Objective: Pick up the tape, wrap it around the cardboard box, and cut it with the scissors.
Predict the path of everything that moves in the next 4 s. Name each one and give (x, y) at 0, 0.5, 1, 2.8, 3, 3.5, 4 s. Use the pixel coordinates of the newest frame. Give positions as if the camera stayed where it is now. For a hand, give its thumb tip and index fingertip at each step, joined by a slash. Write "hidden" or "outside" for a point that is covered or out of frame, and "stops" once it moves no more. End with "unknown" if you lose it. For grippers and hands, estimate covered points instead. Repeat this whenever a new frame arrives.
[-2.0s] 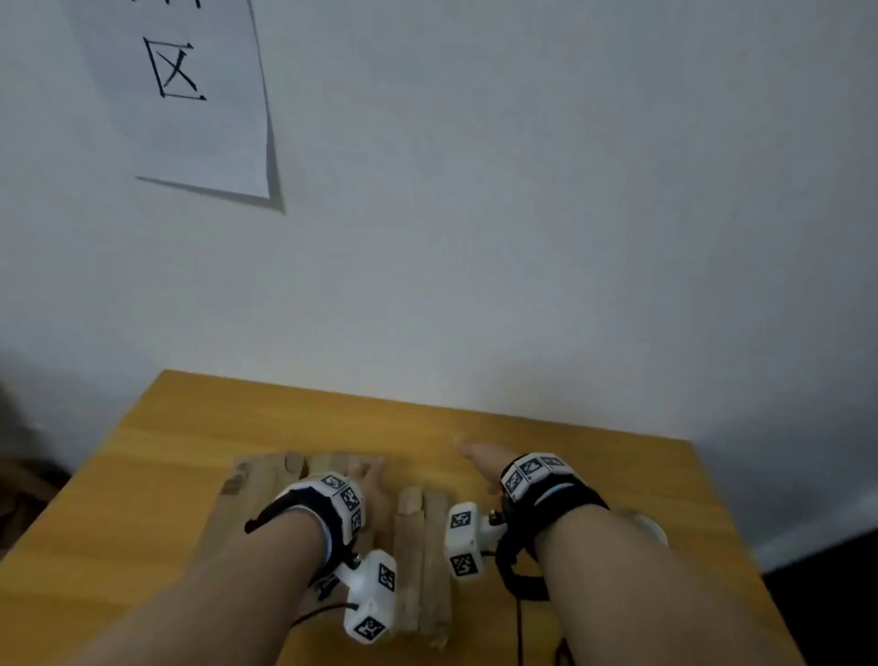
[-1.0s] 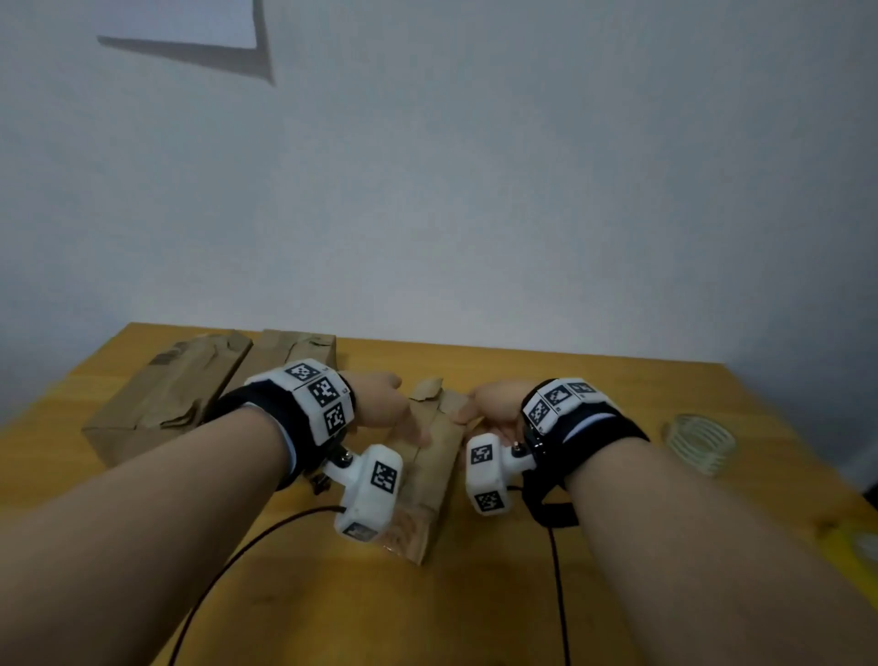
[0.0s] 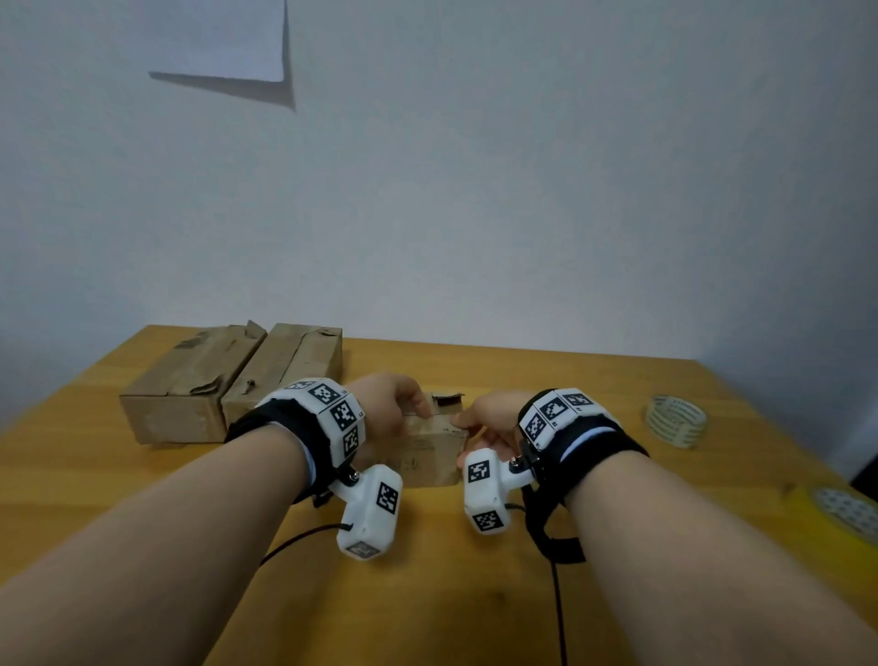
small cardboard box: (416, 446) (415, 448) (411, 449) (495, 434) (494, 433) (432, 424) (432, 424)
yellow tape roll: (840, 526) (840, 526) (840, 526) (840, 526) (782, 495) (530, 374) (452, 341)
left hand: (401, 429)/(430, 417) (399, 430)/(436, 423) (408, 426)/(435, 424) (521, 405)/(528, 402) (515, 401)/(520, 404) (485, 382)/(467, 363) (454, 356)/(449, 317)
right hand: (450, 422)/(463, 442) (453, 424)/(462, 444) (445, 386)/(461, 403) (755, 499)/(757, 501) (744, 501)/(742, 514) (537, 349)/(559, 365) (475, 301)/(454, 320)

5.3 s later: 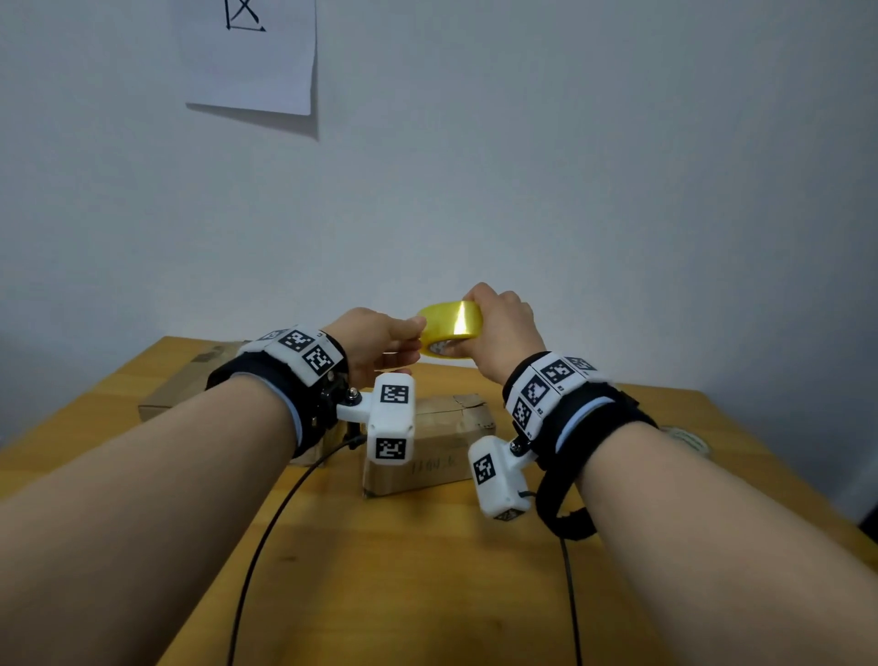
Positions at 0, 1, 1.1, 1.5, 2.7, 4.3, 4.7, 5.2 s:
small cardboard box: (428, 446) (428, 446) (428, 446) (428, 446) (428, 446) (428, 446) (428, 446) (449, 442)
yellow tape roll: (450, 327) (467, 348) (467, 347) (464, 340) (474, 385) (505, 364) (536, 415) (557, 450)
left hand: (428, 326)/(421, 341) (431, 350)/(426, 350) (427, 349)/(425, 348) (414, 333)/(418, 337) (426, 342)/(434, 338) (481, 301)/(477, 293) (485, 326)/(487, 325) (441, 449)/(461, 404)
right hand: (439, 345)/(463, 308) (454, 350)/(477, 315) (454, 350)/(475, 315) (462, 339)/(477, 308) (457, 326)/(455, 333) (462, 325)/(470, 299) (506, 347)/(505, 359) (532, 397)/(533, 407)

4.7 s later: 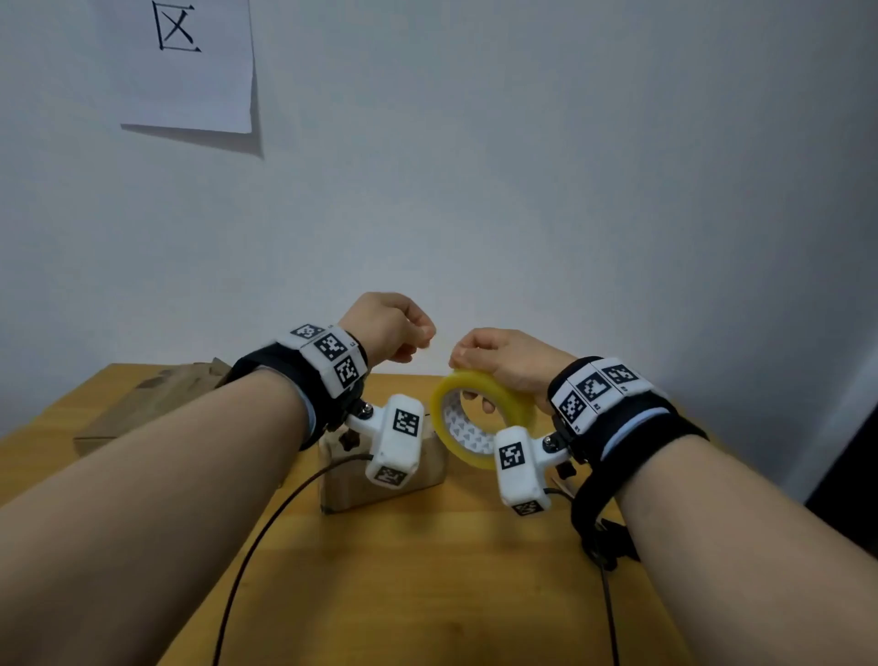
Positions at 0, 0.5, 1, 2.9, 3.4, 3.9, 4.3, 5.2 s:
small cardboard box: (377, 474) (404, 450) (370, 472) (370, 472) (370, 472) (370, 472) (358, 467) (363, 461)
yellow tape roll: (479, 417) (506, 452) (481, 444) (447, 513) (445, 514) (442, 511) (441, 508) (439, 500)
left hand: (428, 334)/(430, 333) (396, 459)/(416, 412) (440, 383)/(433, 390) unknown
right hand: (450, 353)/(451, 365) (483, 401)/(484, 410) (452, 386)/(460, 392) (424, 443)/(434, 460) (424, 441)/(436, 460) (417, 440)/(430, 454) (417, 438)/(427, 453) (423, 430)/(449, 461)

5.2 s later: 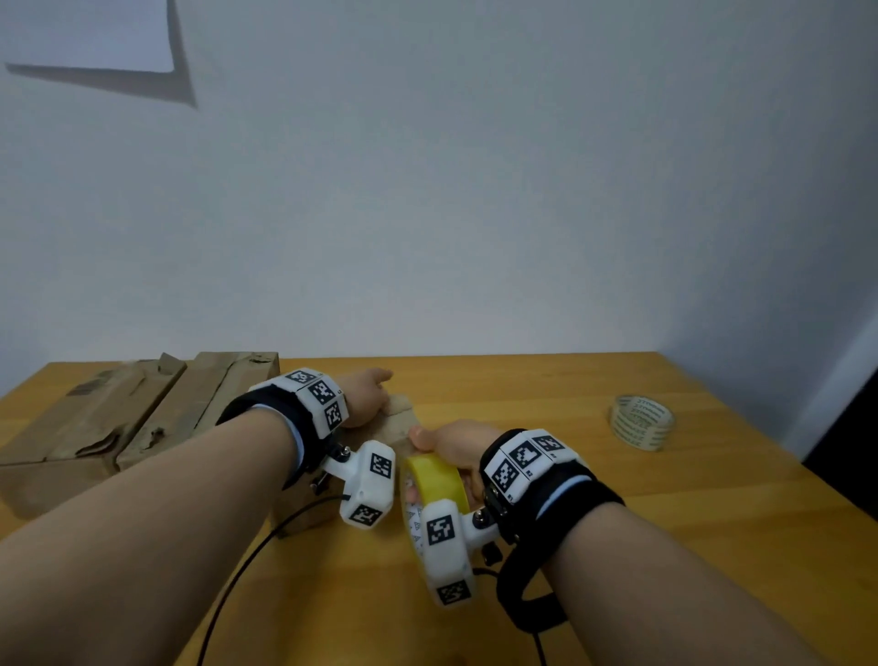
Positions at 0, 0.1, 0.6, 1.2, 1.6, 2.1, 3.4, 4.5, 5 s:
small cardboard box: (343, 467) (341, 464) (347, 476) (352, 457) (369, 442) (362, 484) (353, 486) (398, 442) (398, 442)
yellow tape roll: (434, 505) (433, 507) (431, 509) (428, 503) (451, 424) (441, 435) (443, 520) (424, 510) (412, 511)
black-handled scissors: hidden hidden hidden hidden hidden hidden hidden (596, 507) (536, 458)
left hand: (382, 392)/(391, 372) (391, 394)/(394, 366) (374, 454)/(410, 399) (384, 457)/(395, 391) (390, 408)/(398, 370) (398, 416)/(407, 380) (385, 491)/(400, 404) (434, 447)/(401, 488) (419, 445)/(408, 461)
right hand: (411, 426)/(442, 461) (412, 425)/(441, 462) (409, 437)/(412, 447) (403, 426)/(409, 446) (411, 378)/(414, 395) (412, 370)/(416, 402) (408, 456)/(414, 488) unknown

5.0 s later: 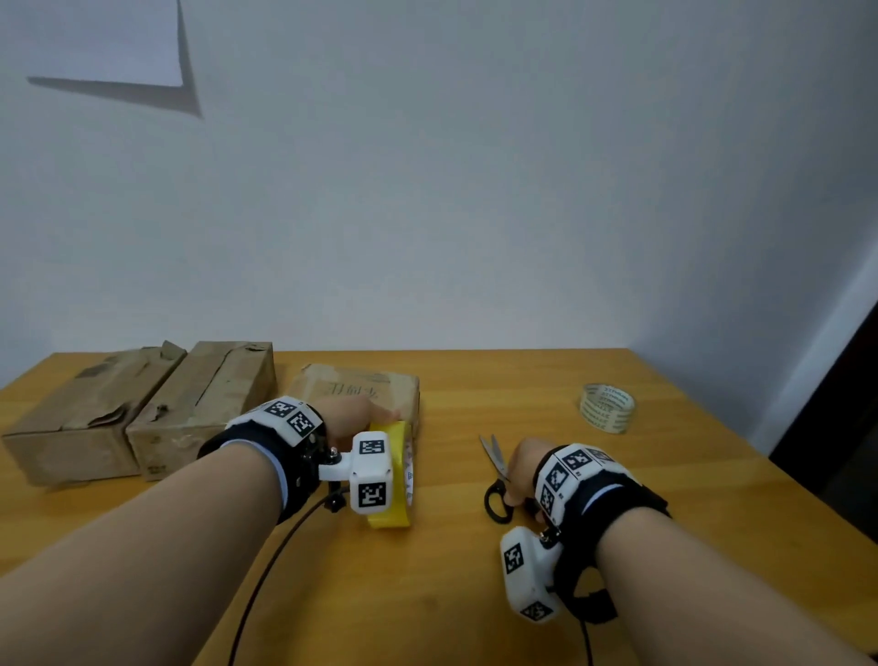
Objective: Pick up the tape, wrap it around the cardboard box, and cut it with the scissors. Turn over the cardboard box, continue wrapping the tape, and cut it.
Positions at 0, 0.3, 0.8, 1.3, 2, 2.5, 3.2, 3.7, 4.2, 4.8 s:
yellow tape roll: (391, 475) (393, 476) (393, 471) (396, 472) (395, 477) (393, 480) (382, 487) (362, 486) (354, 481) (355, 477)
black-handled scissors: (507, 433) (480, 410) (431, 370) (401, 378) (477, 416) (457, 434) (448, 459) (472, 457) (438, 453) (438, 453)
left hand: (399, 417)/(389, 432) (397, 424)/(392, 424) (403, 423)/(396, 426) (413, 415)/(411, 422) (413, 416)/(405, 433) (408, 417)/(398, 434) (389, 422)/(389, 436) (367, 423)/(365, 427) (362, 427)/(359, 424) (366, 421)/(363, 419)

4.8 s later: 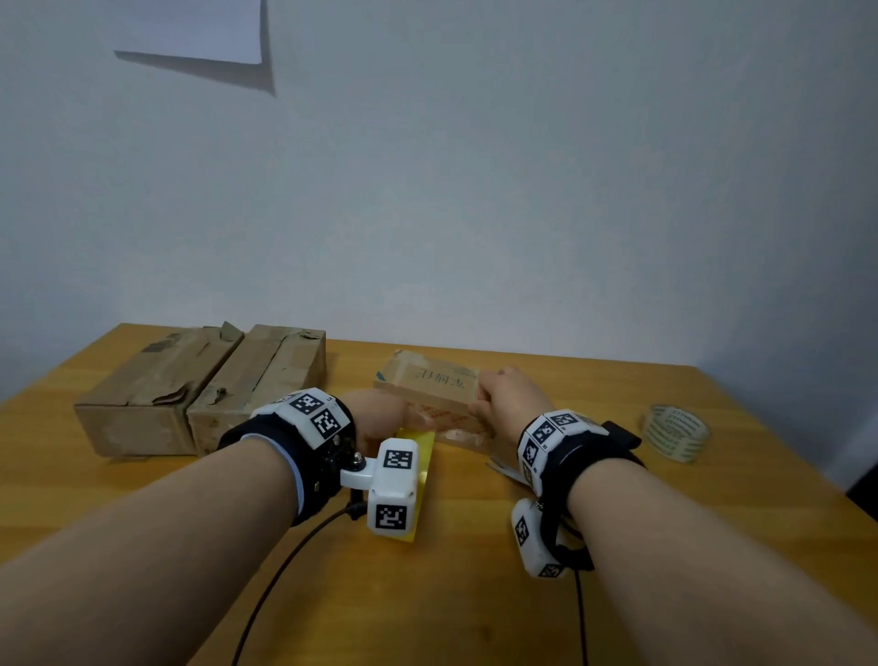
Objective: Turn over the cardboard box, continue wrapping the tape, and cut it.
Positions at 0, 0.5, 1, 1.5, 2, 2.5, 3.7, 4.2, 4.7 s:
small cardboard box: (436, 393) (436, 398) (426, 427) (419, 434) stops
yellow tape roll: (409, 485) (403, 486) (388, 493) (360, 508) (363, 355) (446, 366) (467, 375) (464, 387) (463, 389)
left hand: (425, 426)/(420, 423) (419, 420)/(408, 428) (405, 428)/(385, 435) (372, 439)/(368, 447) (369, 301)/(358, 335) (351, 251)/(352, 263) (367, 351)/(358, 365) (367, 361)/(343, 396) (349, 393)/(341, 394)
right hand: (473, 403)/(483, 400) (465, 394)/(493, 358) (444, 376)/(465, 388) (447, 419)/(467, 401) (370, 368)/(375, 366) (415, 307)/(449, 345) (429, 367)/(439, 333) (429, 379)/(437, 346) (429, 379)/(435, 346)

